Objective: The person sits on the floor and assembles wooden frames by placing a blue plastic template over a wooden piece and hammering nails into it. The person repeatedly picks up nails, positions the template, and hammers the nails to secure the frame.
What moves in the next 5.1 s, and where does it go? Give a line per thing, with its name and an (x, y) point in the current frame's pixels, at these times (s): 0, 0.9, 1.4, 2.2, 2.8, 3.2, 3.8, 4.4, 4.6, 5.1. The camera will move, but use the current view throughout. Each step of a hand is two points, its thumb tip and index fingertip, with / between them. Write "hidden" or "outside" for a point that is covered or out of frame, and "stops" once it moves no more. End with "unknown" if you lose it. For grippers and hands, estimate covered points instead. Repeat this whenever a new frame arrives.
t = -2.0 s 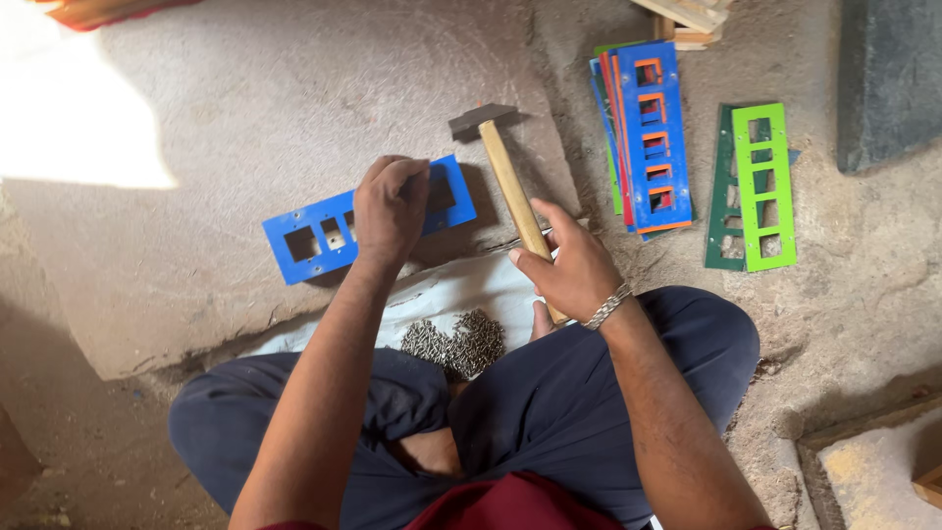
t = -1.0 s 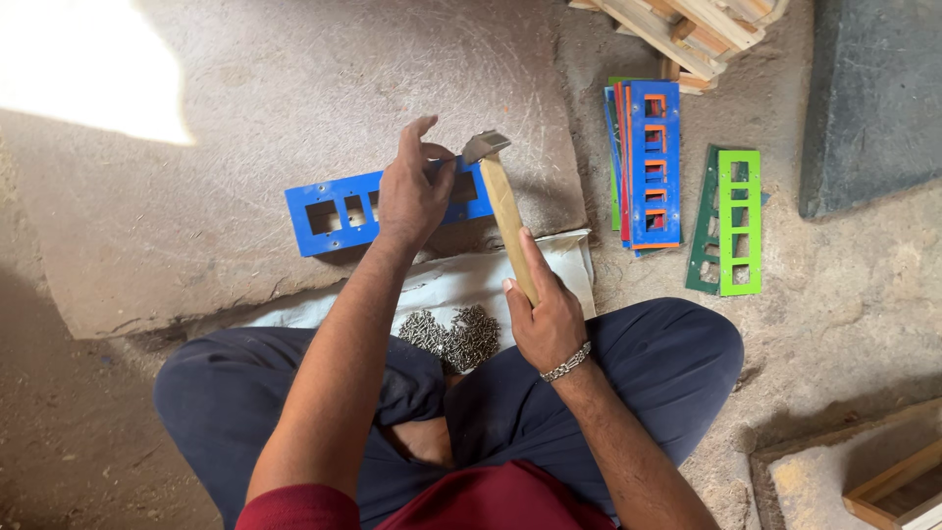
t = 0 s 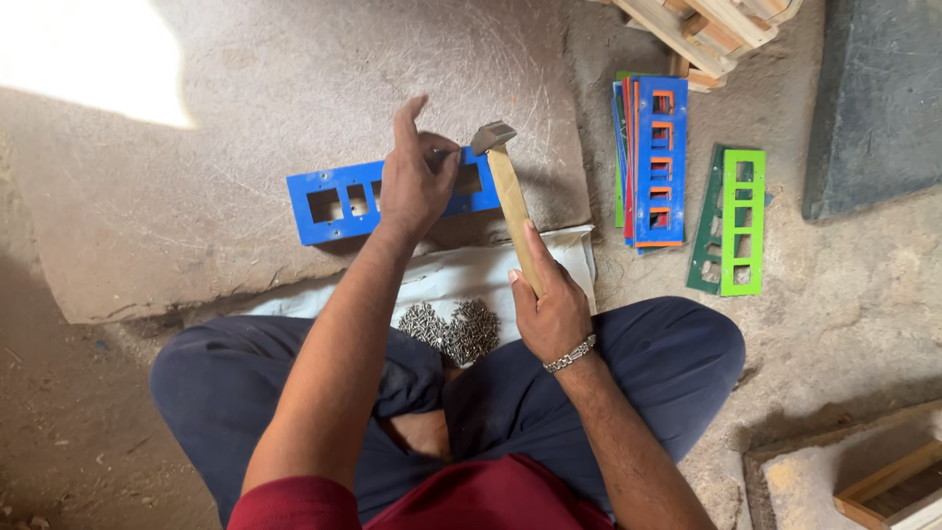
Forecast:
wooden-handled hammer: (514, 209) (573, 170) (504, 199) (543, 224) (549, 226) stops
wooden frame with blue plastic plate: (393, 196) (399, 192) (399, 193) (401, 182) (433, 175) stops
left hand: (454, 158)/(420, 99) (444, 150)/(428, 116) (441, 148)/(426, 116) (330, 229)/(321, 131) (428, 278)/(421, 231) (435, 320)/(438, 303) (433, 327)/(428, 323) (433, 328)/(428, 322) (433, 322)/(428, 322) (405, 250)/(405, 242)
right hand: (511, 278)/(530, 222) (535, 255)/(562, 217) (508, 271)/(518, 217) (531, 233)/(552, 203) (533, 236)/(555, 207) (531, 240)/(552, 210) (530, 241)/(555, 213) (531, 244)/(555, 212) stops

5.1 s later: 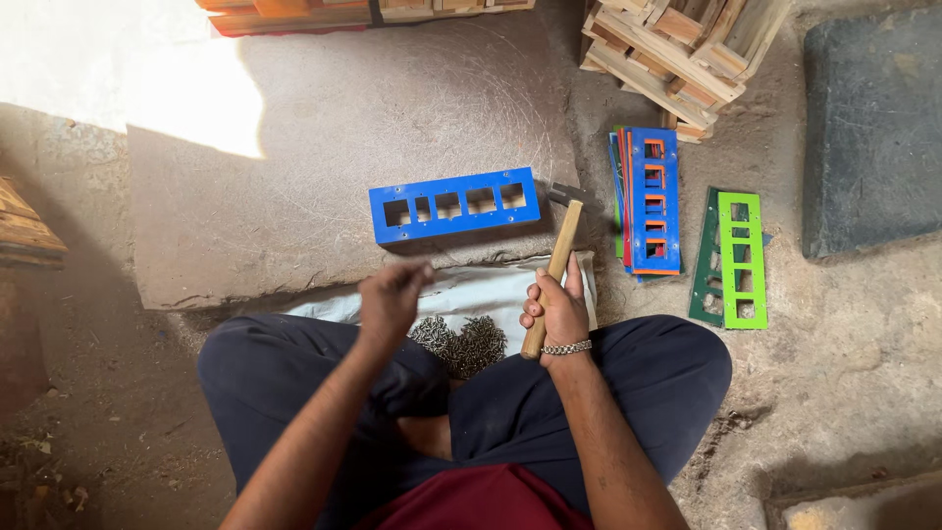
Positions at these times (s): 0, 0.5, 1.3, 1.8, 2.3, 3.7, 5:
wooden-handled hammer: (559, 259) (560, 262) (495, 266) (464, 243) (455, 231) (488, 180) (564, 245)
left hand: (426, 271)/(427, 264) (390, 185)/(394, 181) (411, 195)/(411, 191) (409, 191)/(396, 168) (409, 196)/(371, 157) (394, 194)/(366, 154) (449, 237)/(425, 162)
right hand: (540, 275)/(562, 248) (542, 276)/(563, 248) (492, 318)/(514, 267) (473, 299)/(481, 243) (466, 287)/(469, 232) (471, 251)/(499, 214) (542, 288)/(574, 241)

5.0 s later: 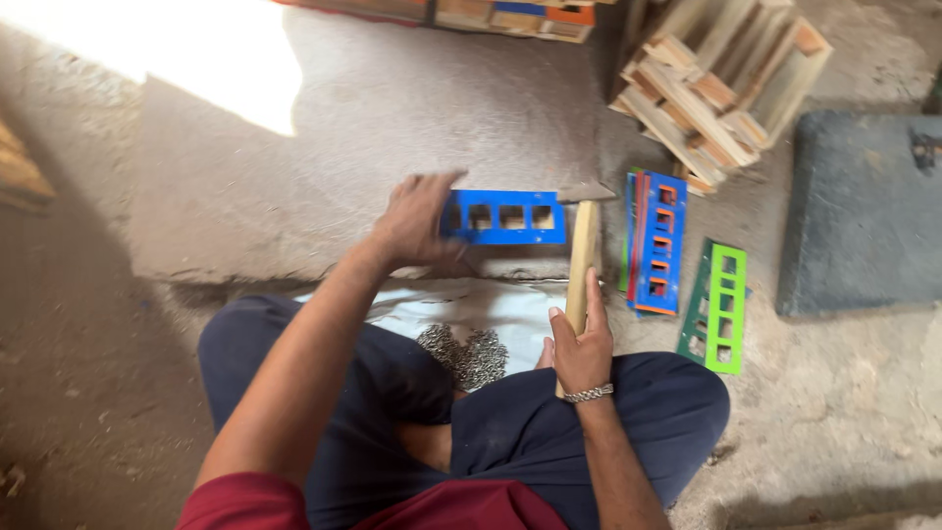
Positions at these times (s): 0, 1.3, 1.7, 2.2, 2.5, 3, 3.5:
wooden-handled hammer: (580, 272) (556, 282) (535, 245) (510, 249) (501, 254) (552, 277) (544, 278)
wooden frame with blue plastic plate: (480, 218) (422, 214) (425, 216) (432, 212) (430, 212) (422, 197) (426, 212)
left hand: (465, 247)/(456, 170) (443, 242)/(424, 182) (448, 242)/(436, 203) (453, 244)/(438, 201) (451, 241)/(436, 199) (440, 226)/(454, 158) (461, 377)/(477, 345)
right hand: (553, 311)/(590, 271) (532, 304)/(567, 272) (527, 316)/(553, 266) (510, 317)/(526, 261) (502, 320)/(519, 265) (535, 312)/(565, 271) (529, 313)/(554, 273)

